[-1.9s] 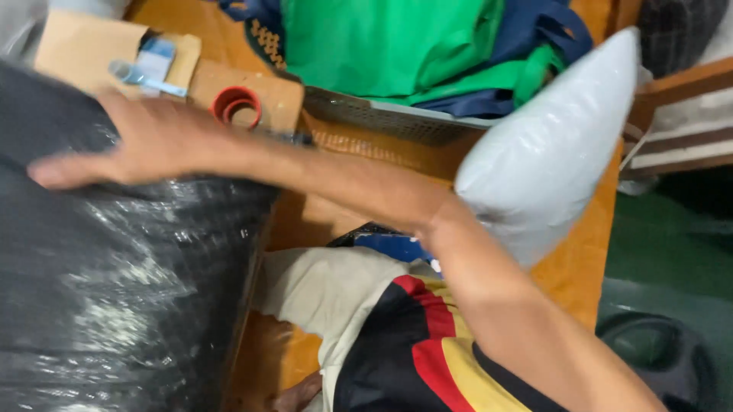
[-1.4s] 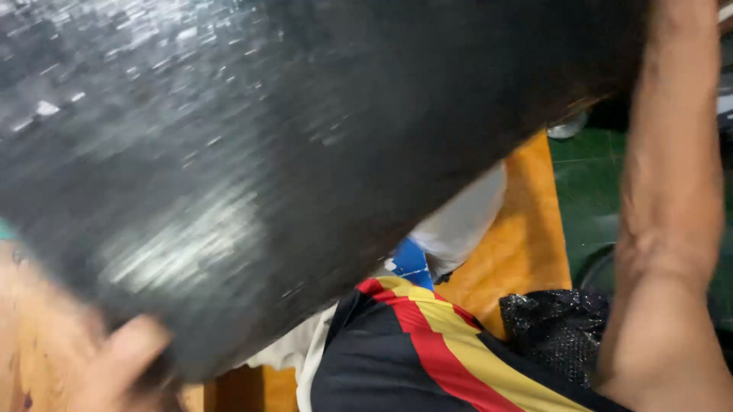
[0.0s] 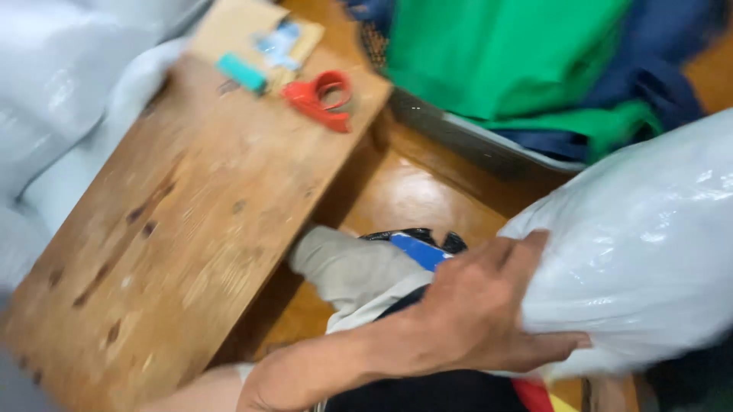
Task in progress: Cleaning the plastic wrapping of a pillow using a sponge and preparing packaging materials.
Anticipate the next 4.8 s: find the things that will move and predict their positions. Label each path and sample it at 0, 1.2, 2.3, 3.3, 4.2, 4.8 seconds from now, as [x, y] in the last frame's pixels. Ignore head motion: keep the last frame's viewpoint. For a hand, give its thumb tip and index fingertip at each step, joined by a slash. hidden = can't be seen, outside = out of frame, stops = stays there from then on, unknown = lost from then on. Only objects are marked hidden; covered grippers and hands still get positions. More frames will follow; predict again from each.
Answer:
white pillow in clear plastic with black mark: [636, 252] [148, 288] [89, 297] [105, 296] [121, 274] [123, 275]
teal sponge: [242, 72] [242, 72] [86, 88] [117, 125] [36, 245] [45, 176]
left hand: [569, 336]/[533, 230] outside [152, 298]/[67, 303] [149, 297]/[66, 302] [146, 323]/[36, 328] [135, 324]/[44, 324]
right hand: [610, 290]/[608, 291] [151, 135]/[152, 125] [109, 91]/[107, 82] [158, 144]/[121, 120] [66, 241]/[29, 241] [82, 199]/[45, 179]

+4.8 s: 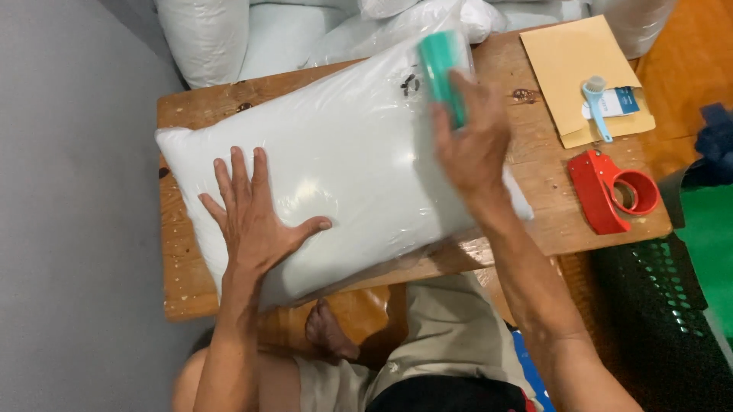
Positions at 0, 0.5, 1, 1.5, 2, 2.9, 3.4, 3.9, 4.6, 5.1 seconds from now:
white pillow in clear plastic with black mark: [344, 174] [340, 166] [346, 165] [341, 166] [346, 164] [351, 161] [349, 164] [343, 164] [346, 164] [341, 167]
teal sponge: [442, 76] [469, 100] [392, 139] [489, 136] [338, 203] [427, 172] [452, 177] [495, 150] [445, 203] [490, 150]
left hand: [332, 227]/[258, 153] [332, 221]/[255, 148] [329, 228]/[258, 145] [330, 228]/[254, 145] [326, 225]/[250, 146] [329, 212]/[255, 137] [319, 199]/[249, 138] [309, 182]/[248, 137] [308, 183]/[249, 140] [305, 189]/[246, 148]
right hand: [436, 114]/[443, 79] [462, 123]/[473, 103] [397, 171]/[401, 135] [491, 148]/[495, 136] [357, 220]/[345, 196] [429, 198]/[430, 171] [439, 203]/[467, 172] [478, 173]/[497, 153] [434, 220]/[462, 202] [491, 172]/[503, 147]

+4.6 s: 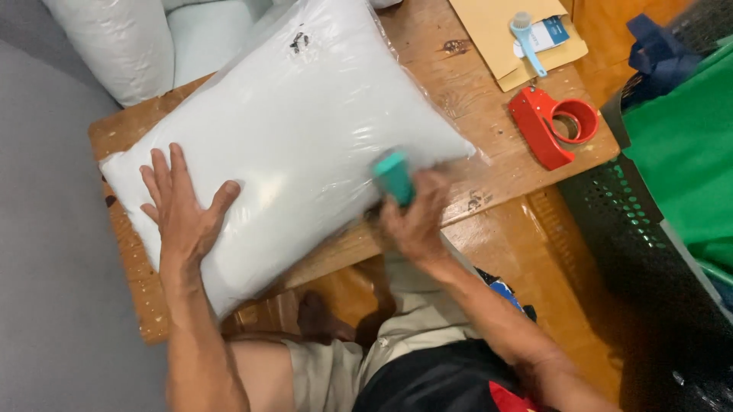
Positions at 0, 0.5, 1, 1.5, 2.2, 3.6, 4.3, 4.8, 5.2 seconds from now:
white pillow in clear plastic with black mark: [284, 154] [279, 158] [291, 160] [269, 152] [273, 167] [292, 165] [291, 169] [294, 170] [296, 159]
teal sponge: [394, 179] [430, 117] [433, 142] [313, 249] [291, 332] [264, 214] [236, 96] [218, 103] [180, 267]
left hand: [242, 181]/[176, 146] [241, 188]/[174, 155] [170, 199]/[116, 204] [180, 233]/[180, 240] [204, 281]/[192, 269] [217, 282]/[240, 255] [245, 272]/[230, 251] [275, 262]/[247, 251] [281, 261]/[244, 248]
right hand: [388, 197]/[411, 174] [434, 139]/[444, 112] [432, 159]/[458, 126] [328, 260]/[320, 231] [316, 316]/[292, 304] [290, 216]/[261, 191] [253, 126]/[242, 91] [247, 146]/[231, 114] [191, 269]/[176, 249]

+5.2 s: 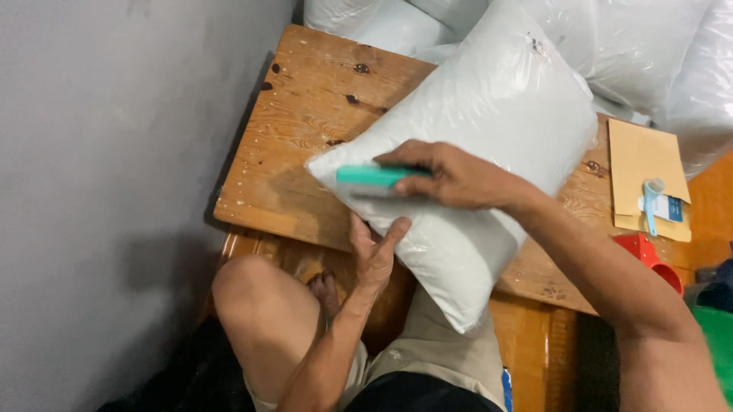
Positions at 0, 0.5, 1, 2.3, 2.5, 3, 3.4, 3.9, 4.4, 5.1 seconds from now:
white pillow in clear plastic with black mark: [470, 154] [473, 155] [465, 137] [455, 160] [465, 156] [448, 128] [450, 123] stops
teal sponge: [378, 179] [384, 108] [393, 170] [447, 360] [459, 303] [578, 175] [477, 224] [433, 276] [421, 253] [494, 223]
left hand: [412, 225]/[378, 194] [414, 231]/[385, 195] [398, 214]/[363, 178] [320, 172]/[260, 167] [330, 152]/[306, 140] [434, 250]/[407, 224] [421, 223]/[413, 215] [373, 213]/[417, 215] [347, 225]/[393, 218] [430, 239]/[411, 216]
right hand: [398, 187]/[378, 162] [403, 125]/[400, 126] [421, 187]/[402, 163] [461, 361]/[445, 335] [451, 332]/[462, 295] [554, 200]/[581, 175] [478, 243]/[497, 219] [443, 285]/[448, 256] [430, 270]/[428, 244] [480, 238]/[506, 223]

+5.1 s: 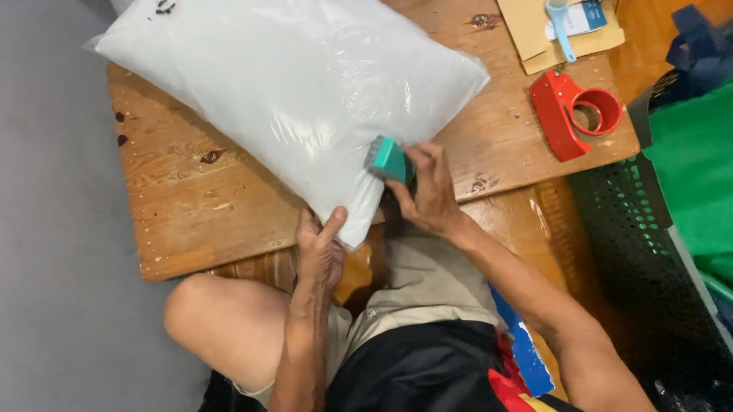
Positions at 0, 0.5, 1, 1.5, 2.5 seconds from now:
white pillow in clear plastic with black mark: [309, 80] [293, 91] [287, 93] [293, 100] [301, 111]
teal sponge: [391, 160] [447, 99] [406, 100] [425, 189] outside
left hand: [339, 207]/[323, 191] [303, 224]/[279, 203] [292, 233]/[273, 212] [232, 241]/[204, 214] [233, 220]/[239, 176]
right hand: [388, 181]/[400, 154] [439, 118]/[464, 92] [406, 126]/[424, 93] [407, 210]/[427, 190] [431, 32]/outside

